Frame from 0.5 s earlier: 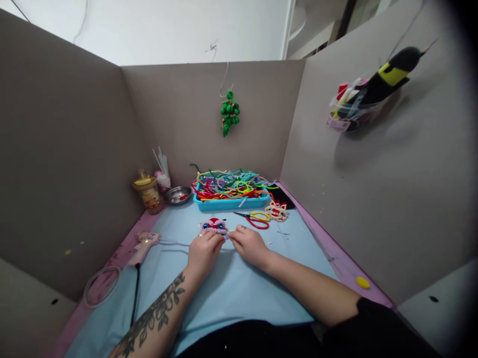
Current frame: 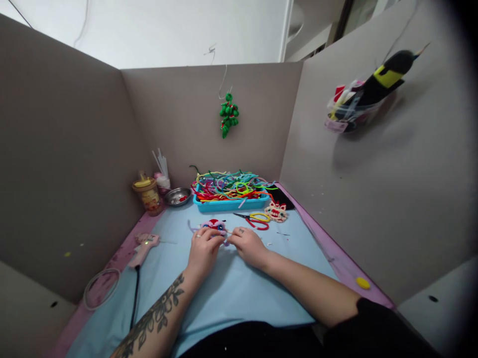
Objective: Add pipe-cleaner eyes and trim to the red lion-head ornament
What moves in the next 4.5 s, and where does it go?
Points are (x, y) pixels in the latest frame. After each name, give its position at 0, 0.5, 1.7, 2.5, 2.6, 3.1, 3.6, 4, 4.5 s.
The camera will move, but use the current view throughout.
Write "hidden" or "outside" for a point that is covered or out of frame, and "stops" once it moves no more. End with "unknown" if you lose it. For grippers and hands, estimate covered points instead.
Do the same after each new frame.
purple pipe cleaner: (208, 231) (210, 243) (211, 237) stops

